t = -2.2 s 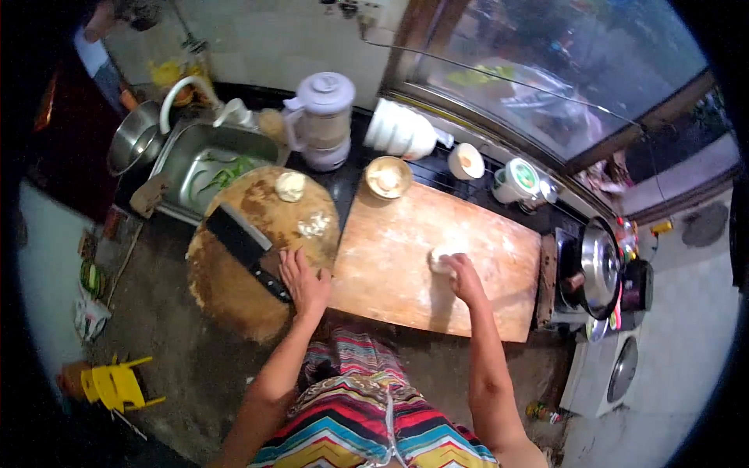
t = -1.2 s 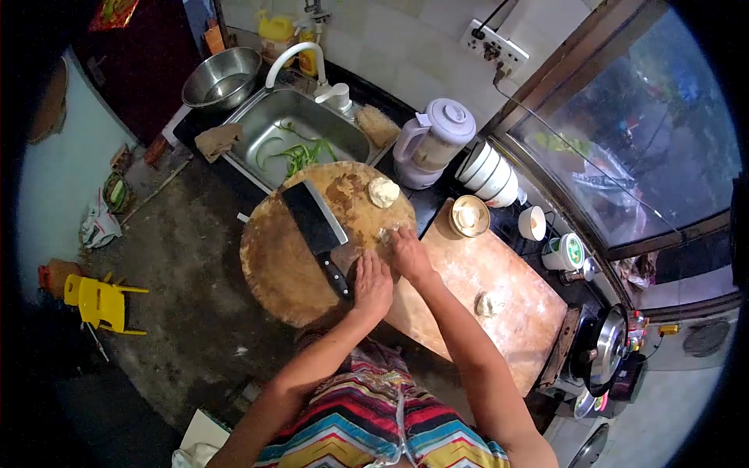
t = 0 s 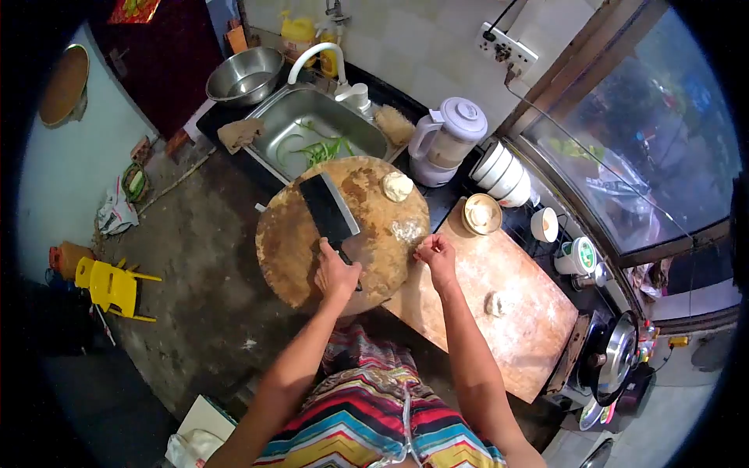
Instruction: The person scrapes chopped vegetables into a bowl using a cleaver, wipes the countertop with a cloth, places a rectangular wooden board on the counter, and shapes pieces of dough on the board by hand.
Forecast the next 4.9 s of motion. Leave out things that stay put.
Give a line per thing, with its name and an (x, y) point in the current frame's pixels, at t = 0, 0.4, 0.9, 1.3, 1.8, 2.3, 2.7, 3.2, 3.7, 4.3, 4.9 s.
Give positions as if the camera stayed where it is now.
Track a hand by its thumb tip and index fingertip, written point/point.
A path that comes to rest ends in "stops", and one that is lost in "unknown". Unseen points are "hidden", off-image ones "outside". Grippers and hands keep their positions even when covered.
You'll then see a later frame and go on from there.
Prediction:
black cleaver: (332, 219) (360, 252) (374, 262) (384, 264) (397, 263) (383, 273) (403, 269) (404, 267) (405, 258) (448, 294) (451, 289)
left hand: (355, 263)/(326, 247) (360, 299)/(349, 294) (382, 303)/(367, 299) (398, 304)/(385, 301) (406, 303)/(392, 301) (398, 313)/(386, 314) (409, 311)/(391, 304) (406, 307)/(392, 304) (411, 297)/(393, 294) (444, 335)/(432, 333) (443, 338)/(433, 330)
right hand: (422, 247)/(425, 244) (429, 240)/(428, 237) (432, 232)/(430, 227) (432, 230)/(428, 226) (440, 229)/(437, 225) (435, 235)/(433, 231) (437, 237)/(434, 232) (439, 242)/(436, 237) (448, 244)/(445, 239) (474, 270)/(481, 255) (527, 293)/(524, 291)

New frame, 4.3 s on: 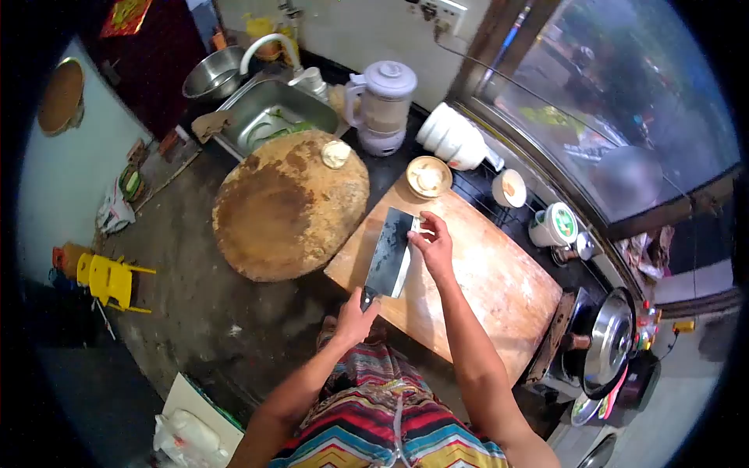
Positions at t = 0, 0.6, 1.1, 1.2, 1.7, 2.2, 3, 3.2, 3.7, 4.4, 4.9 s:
larger piece of white dough: (455, 274) (455, 274) (475, 272) (488, 282) (492, 293) (490, 292) (490, 292) (484, 270) (486, 290) (468, 309) (474, 315)
smaller round ball of dough: (336, 153) (336, 153) (336, 153) (336, 153) (340, 151) (344, 181) (429, 236) (433, 238) (437, 233) stops
black cleaver: (389, 260) (386, 252) (284, 201) stops
left hand: (379, 302)/(369, 300) (372, 303)/(361, 294) (293, 248)/(280, 234) (297, 249)/(283, 234) (345, 157)/(335, 140) (335, 189)/(338, 181) (387, 254)/(390, 247) (425, 244)/(436, 225) (439, 243)/(449, 220) (461, 305)/(461, 293) (494, 296)/(498, 273)
right hand: (415, 233)/(423, 217) (481, 260)/(479, 258) (475, 282)/(484, 265) (484, 291)/(494, 275) (502, 289)/(510, 284) (363, 200)/(367, 188) (432, 241)/(441, 227) (483, 266)/(490, 258) (486, 294)/(493, 293) (480, 323)/(489, 312) (487, 307)/(488, 298)

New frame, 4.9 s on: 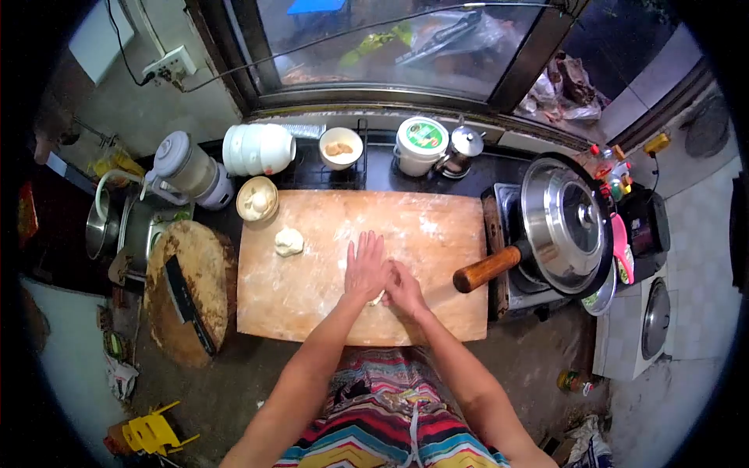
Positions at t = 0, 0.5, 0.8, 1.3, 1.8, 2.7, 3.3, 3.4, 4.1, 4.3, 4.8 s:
larger piece of white dough: (376, 292) (379, 319) (374, 277) (366, 283) (364, 309) (407, 295) (379, 283) (366, 280) (364, 270) (372, 273) (368, 275)
left hand: (388, 261)/(378, 236) (377, 296)/(372, 279) (377, 249)/(367, 232) (364, 257)/(355, 239) (366, 302)/(356, 280) (505, 343)/(519, 316) (381, 256)/(378, 240) (365, 252)/(357, 234) (368, 238)/(359, 222) (369, 265)/(372, 255) (372, 274)/(372, 264)
right hand: (384, 278)/(382, 267) (386, 311)/(382, 297) (400, 288)/(396, 281) (385, 294)/(385, 276) (361, 311)/(364, 286) (525, 329)/(519, 317) (508, 339)/(484, 341) (446, 329)/(434, 326) (385, 275)/(385, 267) stops

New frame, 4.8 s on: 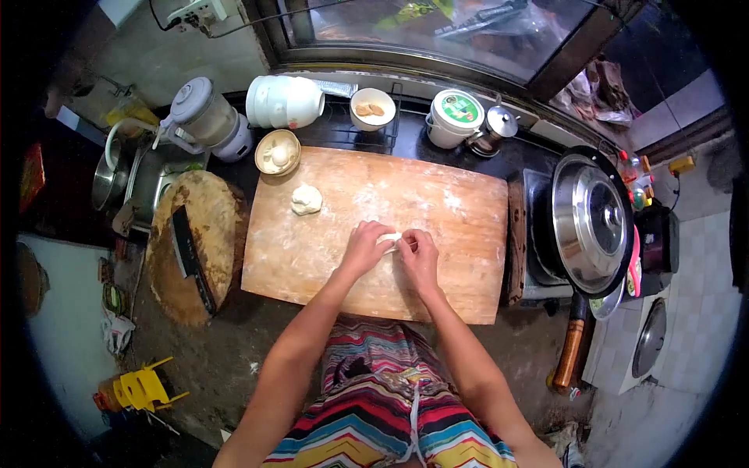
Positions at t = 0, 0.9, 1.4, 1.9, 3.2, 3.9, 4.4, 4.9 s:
larger piece of white dough: (387, 242) (384, 244) (381, 244) (381, 244) (381, 244) (381, 244) (364, 265) (378, 250)
left hand: (391, 242)/(392, 232) (363, 261)/(372, 248) (318, 239)/(326, 225) (254, 245)/(257, 234) (129, 218)/(130, 214) (168, 206)/(173, 192) (371, 253)/(374, 234) (385, 237)/(384, 218)
right hand: (404, 242)/(406, 237) (416, 243)/(414, 241) (337, 241)/(336, 231) (268, 240)/(269, 233) (231, 248)/(228, 247) (411, 261)/(416, 256) (364, 270)/(372, 259) (385, 252)/(386, 243)

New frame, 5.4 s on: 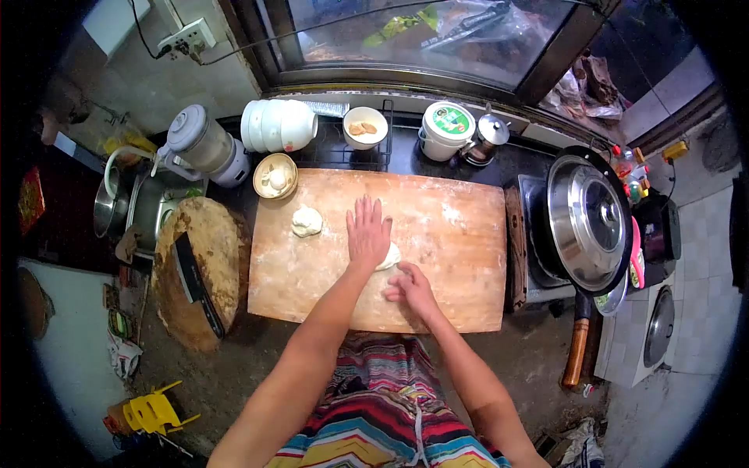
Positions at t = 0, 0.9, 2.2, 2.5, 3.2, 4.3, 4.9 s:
larger piece of white dough: (383, 256) (382, 295) hidden (377, 260) (380, 250) (392, 299) (383, 302)
left hand: (392, 228)/(382, 208) (385, 293)/(383, 270) (377, 301)/(370, 276) (373, 221)/(362, 199) (358, 221)/(354, 209) (393, 271)/(387, 253) (384, 282)/(380, 263)
right hand: (401, 278)/(398, 267) (388, 294)/(388, 275) (365, 307)/(375, 278) (372, 224)/(388, 203) (392, 229)/(394, 215) (399, 284)/(400, 273) (387, 291)/(386, 276)

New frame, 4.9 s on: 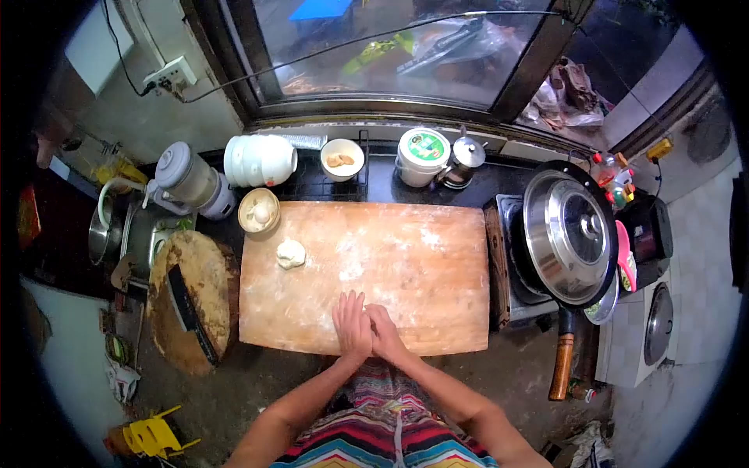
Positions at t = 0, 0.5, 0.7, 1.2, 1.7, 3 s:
larger piece of white dough: (367, 328) (376, 296) (363, 319) (358, 287) (353, 258) (356, 262)
left hand: (365, 310)/(362, 291) (373, 287)/(374, 276) (359, 293)/(355, 280) (371, 277)/(373, 273) (368, 222)/(362, 207) (357, 217)/(353, 206)
right hand: (370, 318)/(368, 303) (372, 305)/(373, 288) (371, 320)/(367, 301) (364, 324)/(357, 307) (371, 309)/(368, 299) (389, 294)/(388, 282)

